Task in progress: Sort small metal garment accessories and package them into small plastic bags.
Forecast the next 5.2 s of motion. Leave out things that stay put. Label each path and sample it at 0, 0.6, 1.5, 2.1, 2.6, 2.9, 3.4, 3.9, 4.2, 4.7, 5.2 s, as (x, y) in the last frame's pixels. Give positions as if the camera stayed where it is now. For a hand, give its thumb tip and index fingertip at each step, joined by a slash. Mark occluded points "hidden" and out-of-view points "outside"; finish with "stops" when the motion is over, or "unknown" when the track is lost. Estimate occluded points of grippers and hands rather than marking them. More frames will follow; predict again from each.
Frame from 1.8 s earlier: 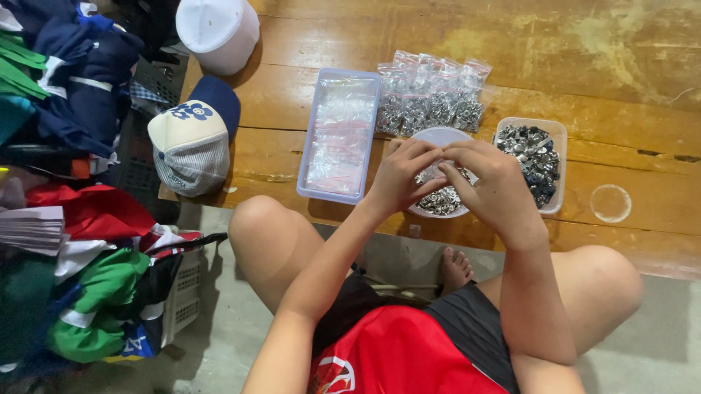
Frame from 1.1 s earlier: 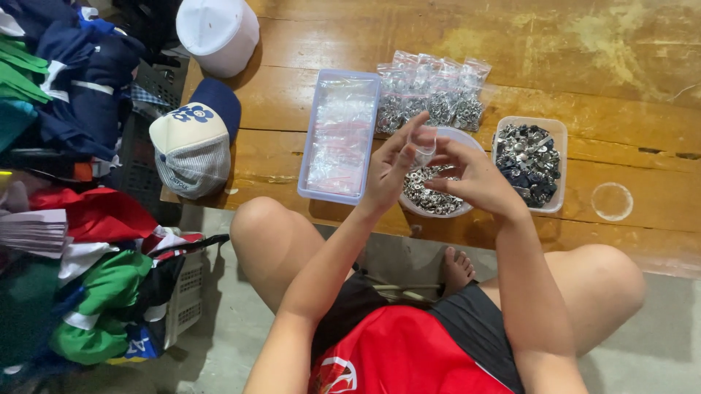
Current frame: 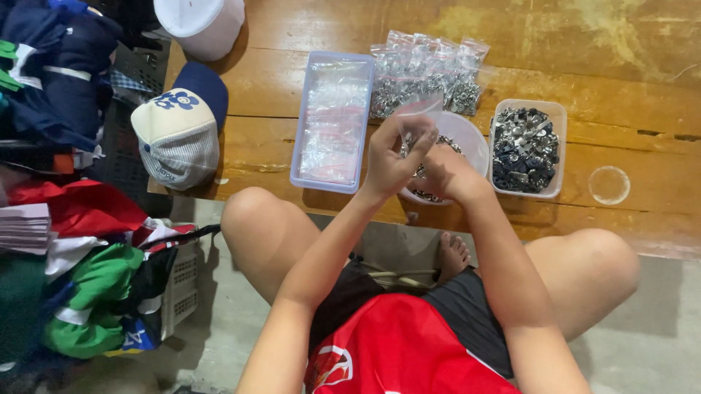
small clear zip bag: (416, 124) (404, 117) (428, 133) (432, 145) (422, 142) (429, 142) (434, 144) (432, 143) (435, 146) (391, 128) (398, 135)
left hand: (434, 134)/(432, 125) (415, 123)/(424, 110) (442, 156)/(441, 95) (457, 157)/(452, 109) (439, 155)/(432, 105) (444, 156)/(442, 114) (446, 156)/(447, 123) (444, 157)/(444, 122) (445, 160)/(448, 128) (358, 104)/(399, 79) (370, 108)/(414, 83)
right hand: (405, 182)/(417, 158) (412, 191)/(403, 173) (421, 166)/(420, 174) (412, 170)/(415, 173) (425, 163)/(432, 164) (446, 155)/(445, 152) (449, 148)/(446, 132) (452, 135)/(450, 123) (449, 134)/(447, 118) (418, 155)/(417, 142) (414, 188)/(413, 171)

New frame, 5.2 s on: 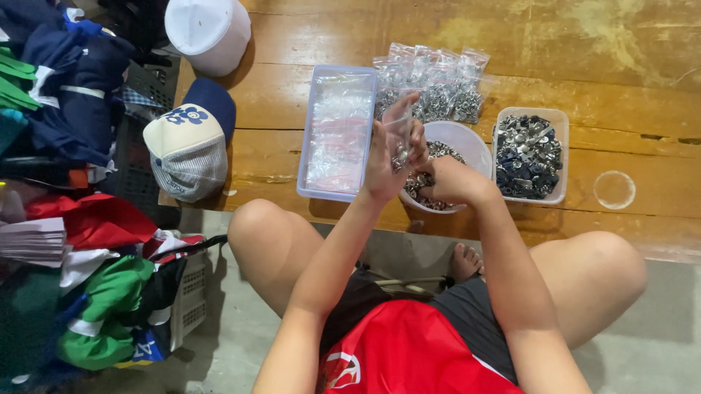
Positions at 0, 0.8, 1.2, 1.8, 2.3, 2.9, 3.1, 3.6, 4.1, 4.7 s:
small clear zip bag: (399, 144) (400, 140) (401, 140) (421, 155) (418, 151) (423, 146) (425, 148) (436, 155) stops
left hand: (371, 119)/(413, 93) (390, 135)/(422, 100) (399, 150)/(417, 101) (443, 178)/(432, 135) (428, 155)/(429, 138) (430, 155)/(429, 118) (443, 157)/(431, 117) (456, 167)/(445, 138) (455, 172)/(447, 143) (452, 163)/(445, 141)
right hand: (416, 196)/(415, 179) (403, 193)/(412, 171) (409, 195)/(417, 178) (418, 183)/(413, 178) (411, 186)/(411, 181) (412, 185)/(418, 178) (415, 174)/(422, 177) (451, 138)/(448, 128) (445, 143)/(443, 140) (449, 147)/(447, 132)

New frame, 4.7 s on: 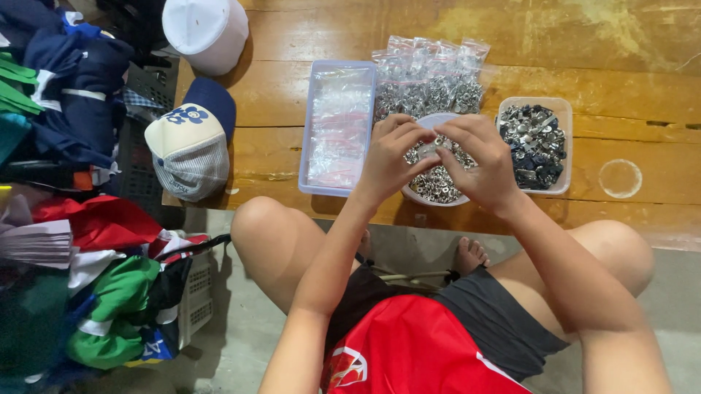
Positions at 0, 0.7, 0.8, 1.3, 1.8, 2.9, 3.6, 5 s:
small clear zip bag: (424, 151) (439, 140) (433, 141) (423, 134) (402, 121) (411, 134) (422, 140) (427, 149)
left hand: (442, 160)/(435, 138) (447, 155)/(429, 108) (446, 158)/(435, 126) (439, 155)/(426, 137) (422, 126)/(431, 125) (386, 130)/(427, 105) (433, 150)/(432, 107) (438, 153)/(432, 132)
right hand: (437, 144)/(434, 129) (427, 154)/(434, 137) (431, 151)/(443, 144) (430, 153)/(435, 147) (412, 191)/(414, 168) (415, 171)/(421, 165) (428, 154)/(427, 159) (452, 131)/(445, 120)

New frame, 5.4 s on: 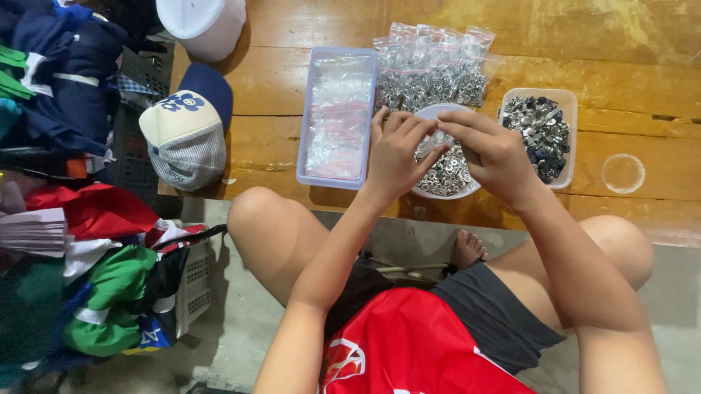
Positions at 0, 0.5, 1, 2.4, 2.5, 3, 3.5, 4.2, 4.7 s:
small clear zip bag: (434, 142) (431, 150) (414, 125) (412, 124) (412, 126) (414, 138) (411, 135) (412, 139) (428, 141)
left hand: (445, 147)/(437, 127) (446, 150)/(434, 140) (414, 127)/(420, 103) (422, 139)/(413, 85) (417, 134)/(416, 87) (397, 121)/(429, 86) (402, 123)/(429, 98) (395, 125)/(432, 99) (448, 155)/(441, 113)
right hand: (459, 128)/(435, 125) (443, 137)/(417, 124) (440, 132)/(427, 128) (419, 172)/(424, 165) (416, 167)/(424, 165) (416, 173)/(423, 161) (413, 173)/(415, 161) (415, 167)/(422, 160) (431, 156)/(427, 151)

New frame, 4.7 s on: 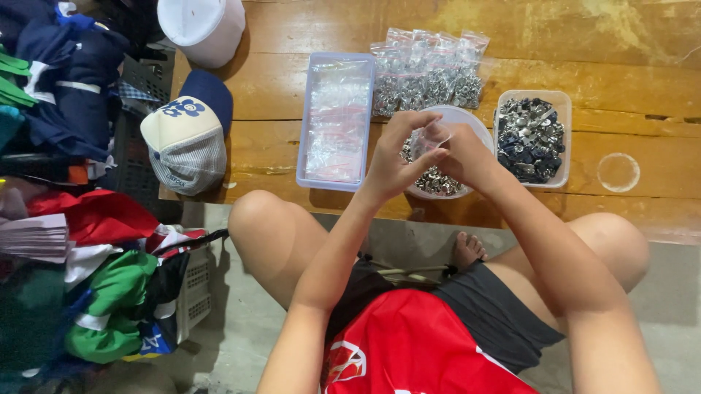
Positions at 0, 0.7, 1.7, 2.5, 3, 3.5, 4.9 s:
small clear zip bag: (427, 141) (436, 152) (435, 147) (395, 124) (408, 133) (417, 130) (430, 142)
left hand: (447, 155)/(439, 113) (456, 160)/(451, 132) (457, 159)/(451, 130) (420, 147)/(392, 76) (434, 155)/(420, 92) (425, 145)/(424, 93) (449, 160)/(442, 120)
right hand: (429, 157)/(426, 152) (455, 146)/(450, 133) (455, 135)/(446, 122) (427, 188)/(428, 161) (428, 185)/(437, 168) (423, 179)/(432, 169) (428, 148)/(436, 145)

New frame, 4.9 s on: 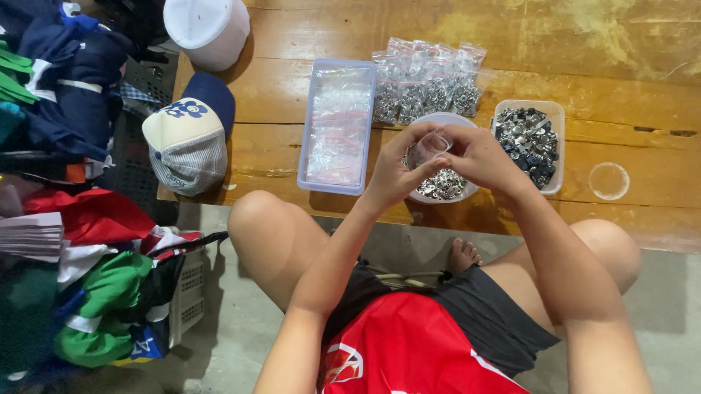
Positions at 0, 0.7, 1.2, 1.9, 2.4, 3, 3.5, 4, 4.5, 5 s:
small clear zip bag: (429, 148) (437, 157) (435, 160) (433, 160) (441, 154) (401, 133) (412, 139) (426, 144) (425, 139) (433, 150)
left hand: (449, 165)/(442, 126) (457, 168)/(447, 137) (453, 169)/(447, 141) (456, 167)/(450, 138) (454, 163)/(453, 138) (417, 142)/(406, 96) (419, 157)/(423, 105) (446, 165)/(437, 102) (431, 154)/(429, 101) (454, 167)/(448, 117)
right hand: (427, 154)/(435, 151) (471, 137)/(468, 128) (451, 148)/(440, 143) (447, 149)/(442, 147) (457, 137)/(453, 131) (424, 193)/(427, 160) (433, 201)/(436, 179) (423, 195)/(421, 174) (421, 196)/(424, 181) (429, 171)/(428, 169)

